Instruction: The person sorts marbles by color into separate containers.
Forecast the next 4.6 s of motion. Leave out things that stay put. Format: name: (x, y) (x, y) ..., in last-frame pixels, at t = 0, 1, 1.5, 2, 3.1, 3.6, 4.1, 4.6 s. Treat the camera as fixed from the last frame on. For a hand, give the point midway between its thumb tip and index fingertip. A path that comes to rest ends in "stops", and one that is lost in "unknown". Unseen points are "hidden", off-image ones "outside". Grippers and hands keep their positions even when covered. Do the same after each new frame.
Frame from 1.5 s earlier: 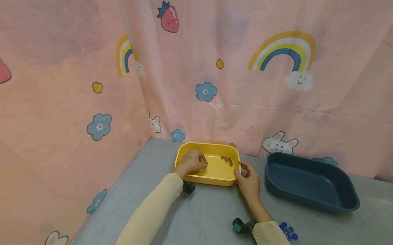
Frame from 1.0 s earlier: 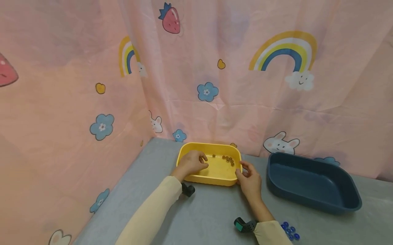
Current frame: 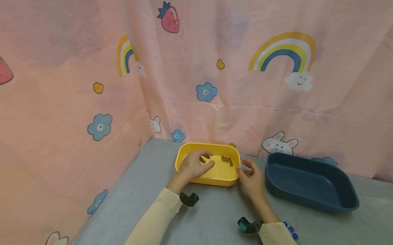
blue glass marble: (295, 237) (295, 237) (295, 237) (295, 237) (295, 237) (294, 235) (296, 236) (302, 231)
left hand: (219, 159) (244, 154) (263, 158) (281, 165) (277, 170) stops
right hand: (245, 163) (269, 180) (286, 199) (297, 224) (297, 233) (296, 234) (297, 237) (303, 229)

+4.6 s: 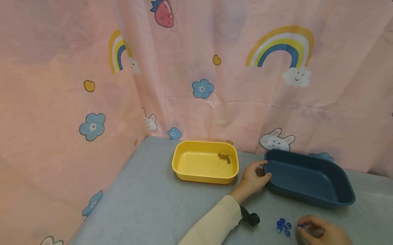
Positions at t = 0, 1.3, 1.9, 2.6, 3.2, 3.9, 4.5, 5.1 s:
blue glass marble: (300, 227) (304, 170) (293, 172) (289, 174) (284, 171) (275, 167) stops
right hand: (300, 225) (305, 170) (296, 171) (293, 173) (291, 167) (301, 175) (302, 206) (295, 225)

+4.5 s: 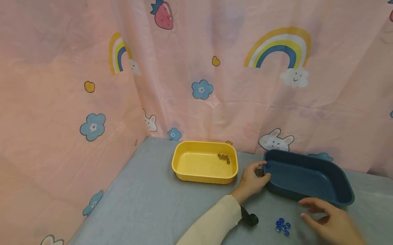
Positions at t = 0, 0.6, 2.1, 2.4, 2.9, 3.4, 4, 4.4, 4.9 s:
blue glass marble: (288, 225) (288, 225) (288, 224) (295, 214) (304, 191) (299, 175) (291, 175) (291, 176) (293, 178)
right hand: (301, 206) (294, 226) (291, 221) (297, 212) (305, 190) (300, 176) (294, 175) stops

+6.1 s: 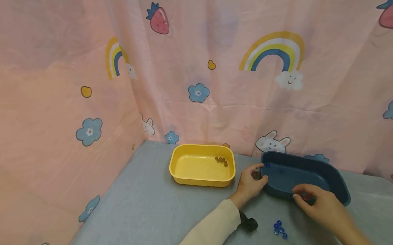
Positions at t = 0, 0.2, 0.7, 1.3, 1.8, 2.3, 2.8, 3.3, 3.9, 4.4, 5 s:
blue glass marble: (284, 236) (284, 236) (284, 236) (284, 236) (284, 234) (283, 234) (289, 216) (289, 190) (285, 177) (282, 178) (280, 179)
right hand: (295, 193) (292, 199) (288, 220) (286, 231) (285, 236) (285, 235) (292, 215) (291, 190) (289, 178) (285, 179) (284, 179)

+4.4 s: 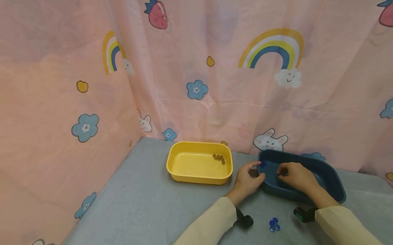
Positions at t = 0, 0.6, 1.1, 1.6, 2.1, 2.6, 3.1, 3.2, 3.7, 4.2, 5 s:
blue glass marble: (278, 227) (278, 227) (278, 227) (278, 227) (278, 227) (278, 227) (278, 227) (278, 227) (275, 227) (275, 226) (286, 205)
right hand: (282, 177) (281, 177) (281, 169) (292, 179) (284, 206) (281, 219) (280, 224) (279, 225) (277, 227) (278, 226) (288, 206)

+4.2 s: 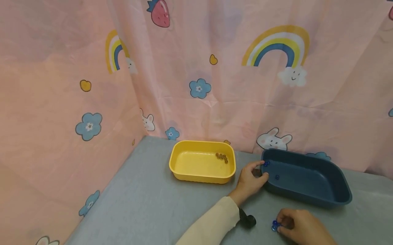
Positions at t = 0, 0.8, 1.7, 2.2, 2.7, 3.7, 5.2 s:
blue glass marble: (279, 226) (290, 206) (296, 180) (295, 180) (295, 183) hidden (305, 177)
right hand: (282, 226) (292, 206) (299, 181) (299, 180) (299, 183) (297, 178) (299, 193)

